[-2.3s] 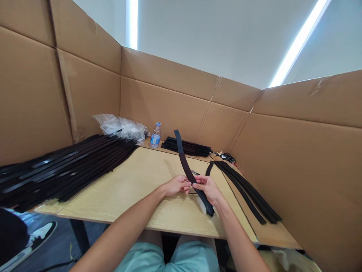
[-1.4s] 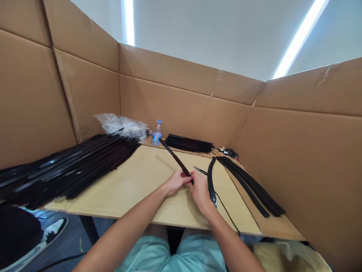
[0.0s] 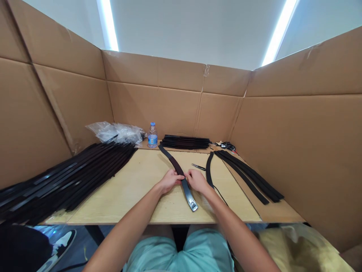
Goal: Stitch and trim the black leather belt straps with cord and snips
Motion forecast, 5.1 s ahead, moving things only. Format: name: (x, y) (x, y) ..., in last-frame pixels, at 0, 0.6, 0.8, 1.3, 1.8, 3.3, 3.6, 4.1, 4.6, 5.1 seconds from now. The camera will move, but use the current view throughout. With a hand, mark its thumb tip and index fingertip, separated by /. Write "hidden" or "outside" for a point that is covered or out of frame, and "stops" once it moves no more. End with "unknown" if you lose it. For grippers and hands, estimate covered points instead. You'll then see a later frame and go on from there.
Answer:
small metal thread snips: (199, 167) (199, 167) (199, 167) (196, 166) (196, 163) (187, 175) stops
left hand: (187, 178)/(185, 174) (187, 180)/(186, 177) (185, 180)/(185, 177) (184, 182)/(183, 178) (183, 179)/(183, 175) (183, 174)/(180, 165) stops
right hand: (183, 174)/(186, 178) (185, 175)/(188, 177) (184, 175)/(188, 177) (194, 168)/(196, 165) (191, 166)/(193, 166) (185, 176)/(186, 185) stops

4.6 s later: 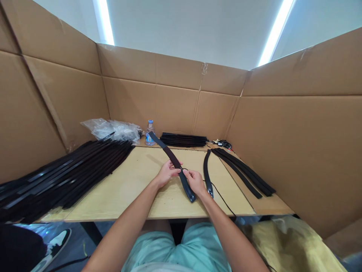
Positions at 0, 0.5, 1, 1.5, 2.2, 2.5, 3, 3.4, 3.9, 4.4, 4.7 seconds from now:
black leather strap with cord-wrapped middle: (175, 161) (175, 161) (174, 161) (174, 161) (174, 161) (175, 162) (172, 161) (170, 162) (169, 167) stops
left hand: (182, 171)/(179, 163) (183, 170)/(179, 163) (182, 171)/(179, 163) (182, 170)/(178, 163) (182, 171)/(178, 163) (183, 170)/(179, 163) (179, 171)/(178, 166) (179, 167)/(177, 162) (182, 173)/(178, 169) stops
right hand: (184, 170)/(184, 180) (183, 171)/(185, 181) (183, 170)/(185, 181) (190, 166)/(186, 173) (182, 166)/(180, 168) (178, 167)/(179, 171) (181, 165)/(181, 167) (180, 162)/(180, 165) (178, 165)/(179, 168) (178, 165)/(183, 163) (179, 165)/(182, 164)

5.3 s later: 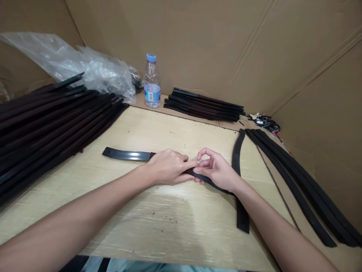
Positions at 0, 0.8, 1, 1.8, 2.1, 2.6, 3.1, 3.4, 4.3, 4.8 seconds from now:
black leather strap with cord-wrapped middle: (173, 162) (167, 161) (166, 161) (163, 157) stops
small metal thread snips: hidden (211, 166) (214, 160) (197, 163) stops
left hand: (194, 179)/(196, 167) (187, 175)/(188, 166) (188, 174)/(188, 166) (185, 166)/(187, 157) (186, 166)/(185, 159) stops
right hand: (193, 169)/(199, 161) (210, 169)/(207, 165) (214, 161)/(210, 160) (201, 167)/(196, 161) stops

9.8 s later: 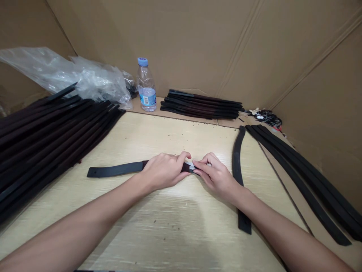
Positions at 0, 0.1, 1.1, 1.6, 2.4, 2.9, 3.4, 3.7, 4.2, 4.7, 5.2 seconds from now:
black leather strap with cord-wrapped middle: (165, 165) (165, 165) (166, 165) (166, 164) (165, 166) (170, 163) (193, 147) (192, 147) (194, 156) (195, 161) (204, 155)
small metal thread snips: (194, 165) (194, 166) (194, 166) (199, 168) (212, 160) stops
left hand: (188, 172)/(187, 157) (188, 172)/(187, 157) (188, 172)/(186, 157) (188, 173)/(186, 158) (190, 174)/(188, 166) (191, 173)/(192, 156) (170, 150)/(170, 144) (173, 150)/(171, 143) (177, 151)/(172, 151) (182, 159)/(175, 159) (197, 160)/(199, 154)
right hand: (197, 170)/(190, 165) (197, 170)/(190, 165) (197, 170)/(189, 164) (203, 173)/(194, 167) (211, 161)/(207, 158) (200, 171)/(194, 165) (222, 157)/(214, 149) (219, 157)/(213, 147) (215, 165)/(208, 159) (212, 165)/(211, 164) (217, 158)/(214, 156)

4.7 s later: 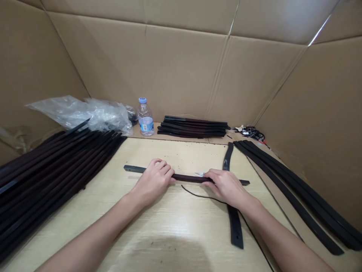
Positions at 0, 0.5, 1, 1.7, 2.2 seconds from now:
black leather strap with cord-wrapped middle: (187, 178) (195, 172) (202, 137) (201, 133) (198, 134)
left hand: (176, 178)/(171, 178) (190, 178)/(192, 172) (201, 139)/(204, 135) (209, 138)/(209, 136) (216, 194)/(218, 201)
right hand: (204, 182)/(203, 180) (207, 174)/(204, 173) (223, 160)/(222, 160) (239, 178)/(234, 166) (230, 176)/(231, 168)

